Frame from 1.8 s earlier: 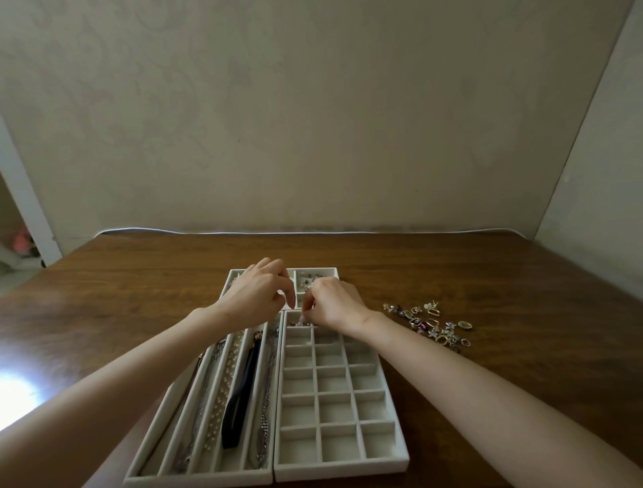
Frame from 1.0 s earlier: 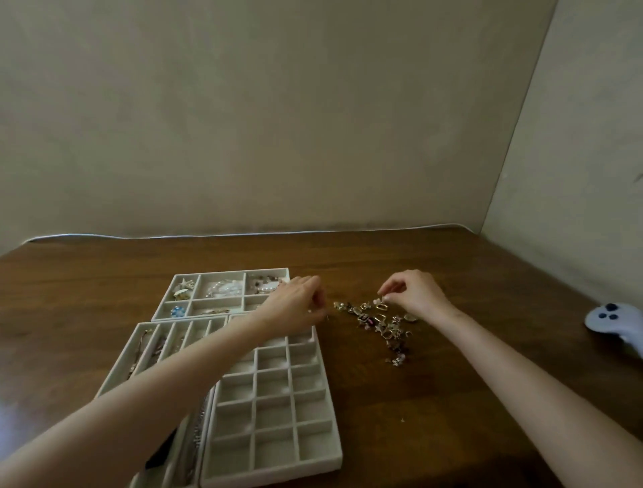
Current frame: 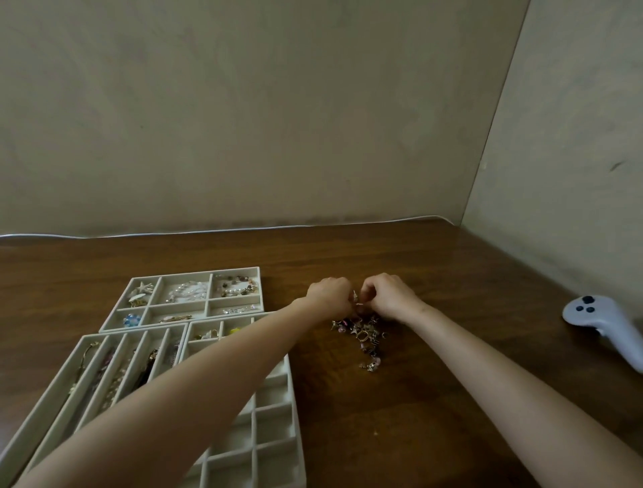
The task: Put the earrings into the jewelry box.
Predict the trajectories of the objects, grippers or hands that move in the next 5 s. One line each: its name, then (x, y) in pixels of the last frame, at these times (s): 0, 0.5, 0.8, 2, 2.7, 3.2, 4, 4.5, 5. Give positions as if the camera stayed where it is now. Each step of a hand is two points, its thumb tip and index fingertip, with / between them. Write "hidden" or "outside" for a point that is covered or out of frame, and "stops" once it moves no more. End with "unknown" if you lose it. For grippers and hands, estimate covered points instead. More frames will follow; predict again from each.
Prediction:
gold geometric earring: (359, 303) (368, 304) (374, 305) (276, 326) (273, 342) stops
left hand: (355, 309)/(347, 305) (364, 314)/(356, 301) (366, 333)/(365, 318) (267, 328)/(263, 325) (255, 302)/(253, 301) (253, 299)/(253, 297) (305, 300)/(313, 297) (311, 290)/(316, 288) (307, 288)/(312, 287)
right hand: (360, 306)/(359, 303) (364, 301)/(367, 302) (371, 300)/(372, 303) (278, 330)/(270, 316) (275, 331)/(260, 312) (277, 327)/(265, 313) (353, 305)/(349, 302) (327, 325)/(331, 315) (337, 320)/(332, 310)

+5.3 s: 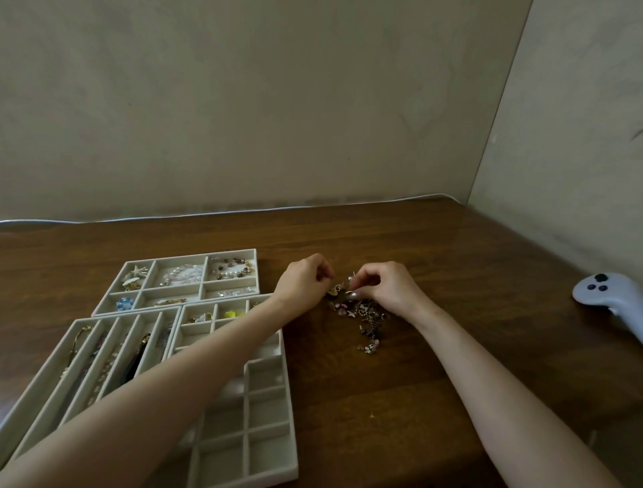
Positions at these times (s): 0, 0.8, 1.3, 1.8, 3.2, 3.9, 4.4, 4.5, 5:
silver hoop earring: hidden hidden (365, 285) (353, 281) (236, 323) (233, 330) (231, 336) stops
silver hoop earring: hidden (373, 278) (374, 279) (374, 281) (247, 308) (245, 321) (244, 333) stops
left hand: (328, 277)/(332, 273) (377, 298)/(363, 284) (368, 283)/(362, 280) (351, 272)/(348, 269) (235, 319)/(232, 319) (235, 322)/(229, 318) (207, 284)/(210, 281) (210, 284)/(213, 282) (277, 285)/(279, 282)
right hand: (351, 293)/(347, 288) (375, 271)/(375, 275) (375, 270)/(368, 267) (373, 274)/(364, 265) (246, 308)/(238, 293) (242, 312)/(231, 306) (235, 322)/(223, 309) (235, 318)/(226, 305) (341, 280)/(335, 271)

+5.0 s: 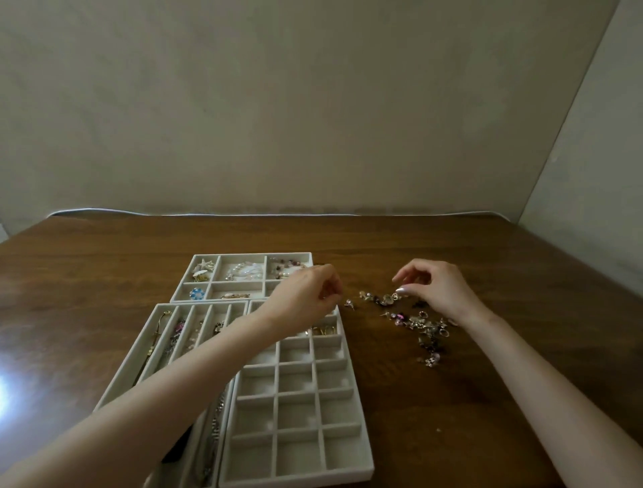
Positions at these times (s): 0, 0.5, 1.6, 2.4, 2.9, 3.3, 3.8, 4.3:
oval cameo earring: hidden hidden (383, 303) (361, 291) (360, 290) (362, 287) (317, 278) (270, 324)
oval cameo earring: (456, 321) (456, 321) (456, 321) (456, 321) (451, 318) (444, 318) (395, 288) (310, 303)
left hand: (341, 290)/(342, 287) (362, 292)/(362, 286) (394, 312)/(386, 295) (360, 283)/(365, 285) (358, 282)/(368, 284) (361, 277)/(365, 279) (321, 273)/(320, 272) (272, 319)/(272, 315)
right hand: (399, 290)/(394, 281) (393, 299)/(379, 292) (384, 304)/(385, 302) (453, 314)/(446, 306) (443, 307)/(440, 306) (442, 317)/(437, 311) (394, 289)/(382, 275) (313, 301)/(305, 295)

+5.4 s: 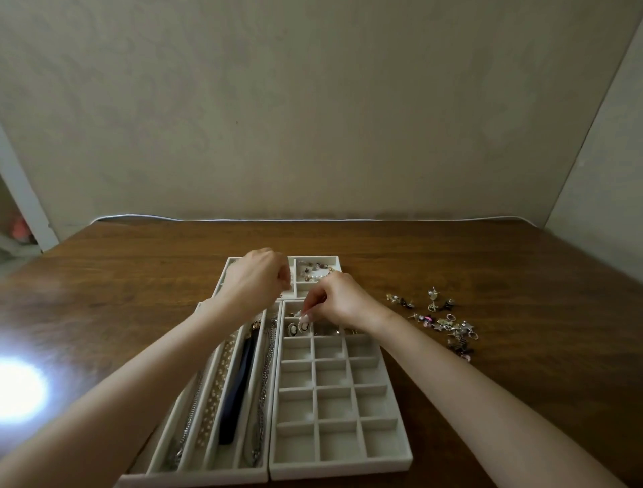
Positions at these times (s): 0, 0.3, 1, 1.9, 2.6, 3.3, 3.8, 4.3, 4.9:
black bow earring: (402, 302) (402, 302) (402, 302) (407, 293) (398, 294) (398, 294) (399, 294) (367, 307) (357, 344)
black bow earring: (447, 305) (447, 305) hidden hidden (448, 304) (418, 295) (416, 296) (386, 308) (371, 334)
left hand: (287, 277)/(289, 279) (290, 269)/(283, 270) (367, 283)/(362, 279) (423, 299)/(414, 278) (404, 281)/(410, 279) (403, 283)/(407, 279) (405, 282)/(405, 278) (375, 301)/(371, 294) (360, 334)/(362, 329)
right hand: (303, 315)/(301, 311) (297, 323)/(300, 316) (403, 279)/(403, 276) (409, 287)/(412, 290) (446, 302)/(442, 296) (421, 296)/(414, 288) (415, 294)/(412, 283) (388, 306)/(388, 296) (374, 326)/(372, 322)

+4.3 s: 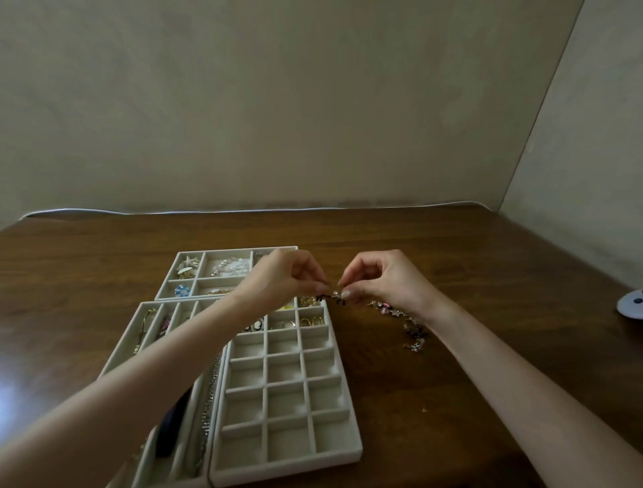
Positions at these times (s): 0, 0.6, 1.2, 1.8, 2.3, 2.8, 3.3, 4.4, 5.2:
black bow earring: (321, 298) (312, 336) (312, 297) (313, 345) (313, 345) (310, 345) (307, 329) (330, 288) (319, 283)
black bow earring: (340, 298) (324, 326) (323, 323) (327, 326) (329, 320) (324, 323) (323, 334) (318, 347) (318, 347)
left hand: (330, 291)/(325, 284) (315, 325)/(316, 320) (309, 289)/(308, 289) (308, 293)/(307, 293) (323, 327)/(322, 319) (313, 343)/(312, 332) (312, 315)/(304, 311) (311, 286)/(319, 278) (319, 279)/(314, 275)
right hand: (342, 295)/(342, 285) (328, 316)/(326, 312) (330, 313)/(322, 298) (333, 316)/(324, 306) (335, 309)/(330, 299) (331, 313)/(327, 305) (327, 324)/(321, 308) (324, 282)/(324, 281) (321, 283)/(323, 275)

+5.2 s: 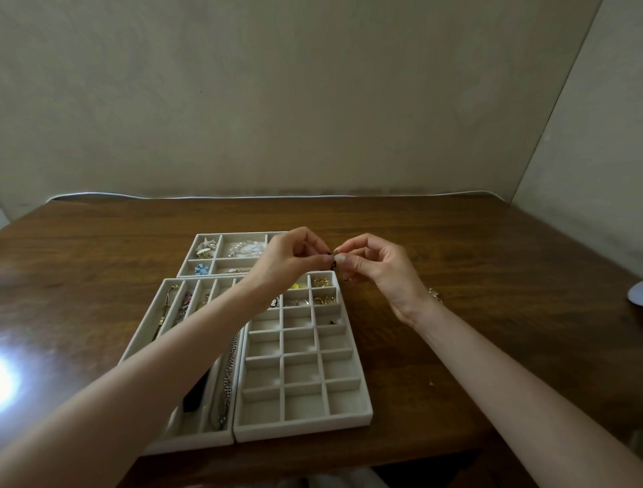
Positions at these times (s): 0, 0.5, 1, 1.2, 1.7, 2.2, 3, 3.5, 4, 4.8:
black bow earring: (334, 263) (330, 268) (330, 266) (329, 268) (330, 264) (325, 286) (322, 320) stops
left hand: (333, 259)/(329, 255) (334, 263)/(327, 260) (332, 260)/(326, 258) (330, 262)/(326, 258) (329, 256)/(326, 254) (326, 277)/(326, 274) (330, 281)/(327, 279) (368, 266)/(364, 266) (395, 284)/(399, 267) (399, 283)/(400, 273)
right hand: (336, 262)/(337, 255) (334, 268)/(339, 261) (332, 266)/(337, 245) (334, 267)/(338, 249) (340, 262)/(336, 272) (344, 261)/(338, 258) (365, 256)/(358, 258) (425, 252)/(419, 252) (427, 289)/(419, 286) (422, 313)/(417, 307)

